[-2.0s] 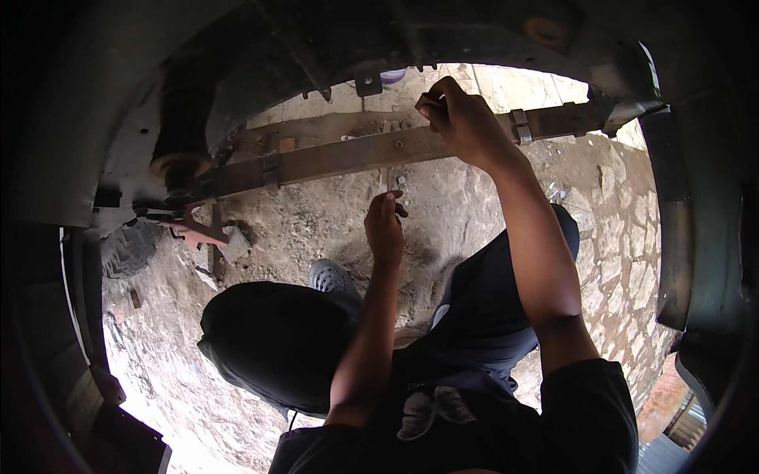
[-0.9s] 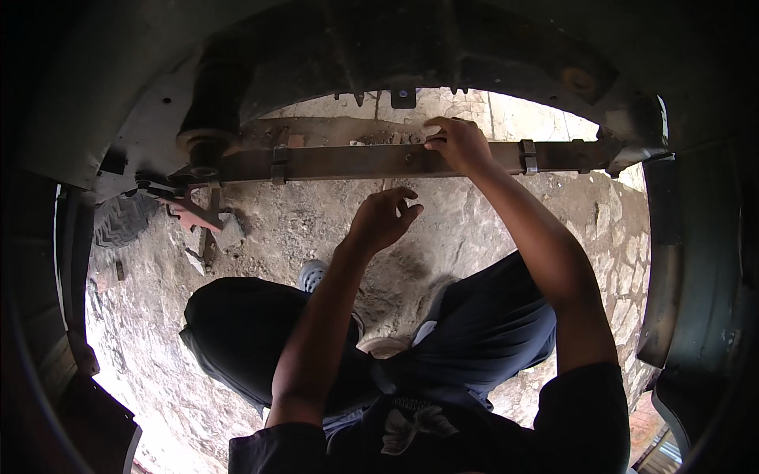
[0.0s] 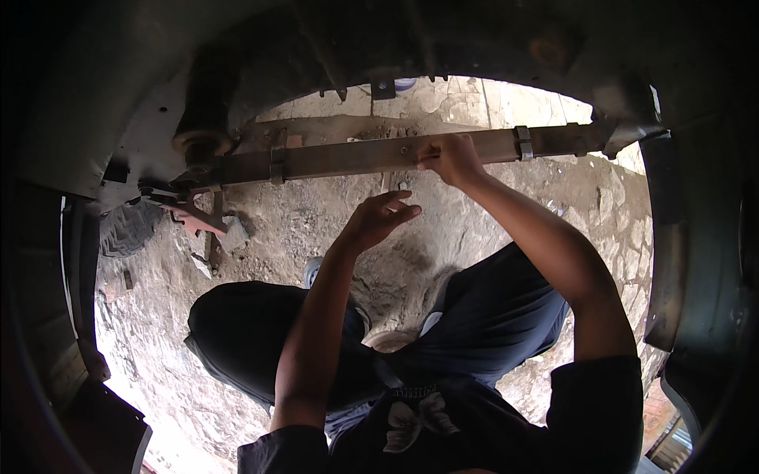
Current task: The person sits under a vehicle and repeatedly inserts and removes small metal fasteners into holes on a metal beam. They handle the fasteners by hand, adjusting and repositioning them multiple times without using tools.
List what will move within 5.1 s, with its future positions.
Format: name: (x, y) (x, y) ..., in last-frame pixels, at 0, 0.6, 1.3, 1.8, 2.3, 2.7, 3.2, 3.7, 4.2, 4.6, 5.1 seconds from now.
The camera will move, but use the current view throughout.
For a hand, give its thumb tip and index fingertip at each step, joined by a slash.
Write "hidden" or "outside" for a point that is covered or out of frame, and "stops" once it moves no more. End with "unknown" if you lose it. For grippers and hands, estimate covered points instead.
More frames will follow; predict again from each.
small dark metal fastener: (429, 154) (432, 151) (434, 136) (431, 152) (429, 151) (427, 151) (422, 154) (419, 153) (421, 147) (420, 156) (420, 160)
left hand: (416, 210)/(407, 196) (418, 209)/(407, 194) (379, 183)/(380, 172) (378, 182)/(390, 163) (384, 188)/(398, 173) (376, 190)/(396, 172) (379, 189)/(403, 178) (380, 191)/(405, 191) (377, 193)/(400, 194) (370, 194)/(398, 190) (370, 186)/(389, 166)
right hand: (422, 158)/(424, 151) (422, 150)/(428, 144) (426, 142)/(431, 134) (427, 147)/(429, 141) (424, 149)/(427, 144) (422, 151)/(426, 145) (418, 150)/(422, 144) stops

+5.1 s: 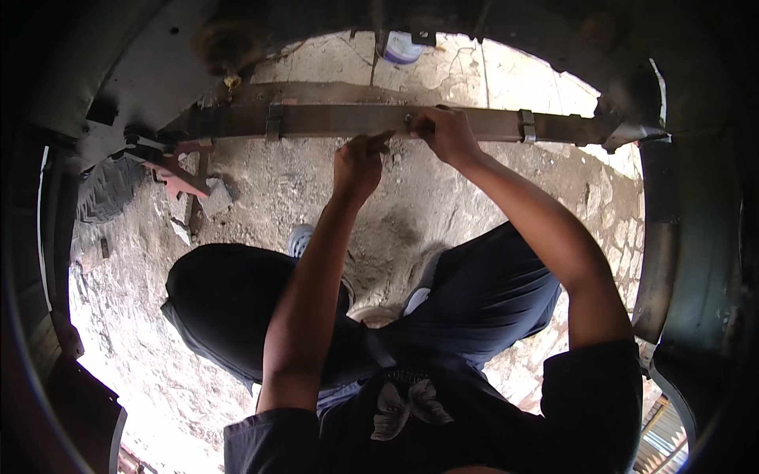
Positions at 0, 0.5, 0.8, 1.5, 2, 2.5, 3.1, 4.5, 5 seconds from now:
small dark metal fastener: (421, 130) (421, 142) (446, 132) (419, 118) (410, 138) (417, 127) (434, 118) (509, 130) (493, 133)
left hand: (369, 150)/(391, 132) (375, 146)/(394, 131) (384, 147)/(396, 135) (373, 142)/(377, 127) (376, 140)/(380, 128) (378, 147)/(383, 136) (380, 144)/(384, 134) (431, 152)/(437, 151) (437, 152)/(444, 151)
right hand: (418, 124)/(422, 117) (416, 139)/(421, 133) (432, 132)/(434, 117) (415, 121)/(410, 110) (408, 142)/(402, 129) (414, 126)/(415, 120) (430, 117)/(432, 113) (491, 128)/(499, 124) (486, 128)/(492, 122)

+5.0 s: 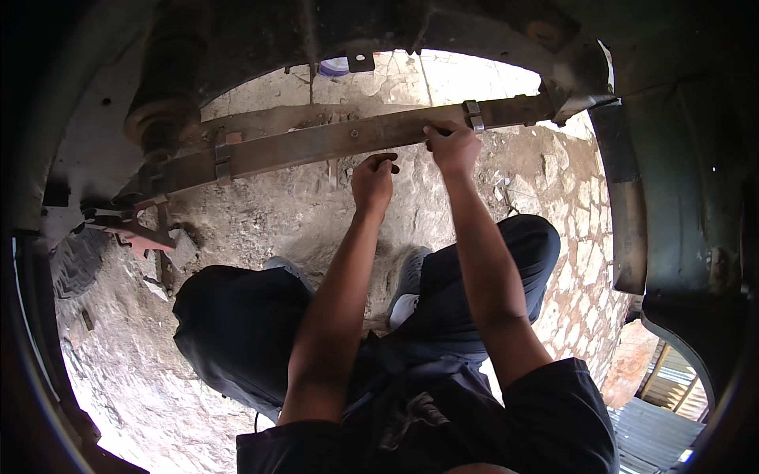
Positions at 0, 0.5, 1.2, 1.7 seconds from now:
small dark metal fastener: (440, 132) (452, 131) (416, 133) (424, 125)
left hand: (388, 162)/(395, 159) (383, 166)/(390, 162) (341, 203)/(346, 199) (353, 197)/(358, 193)
right hand: (432, 129)/(437, 121) (437, 128)/(443, 121) (407, 131)/(414, 124) (413, 122)/(419, 118)

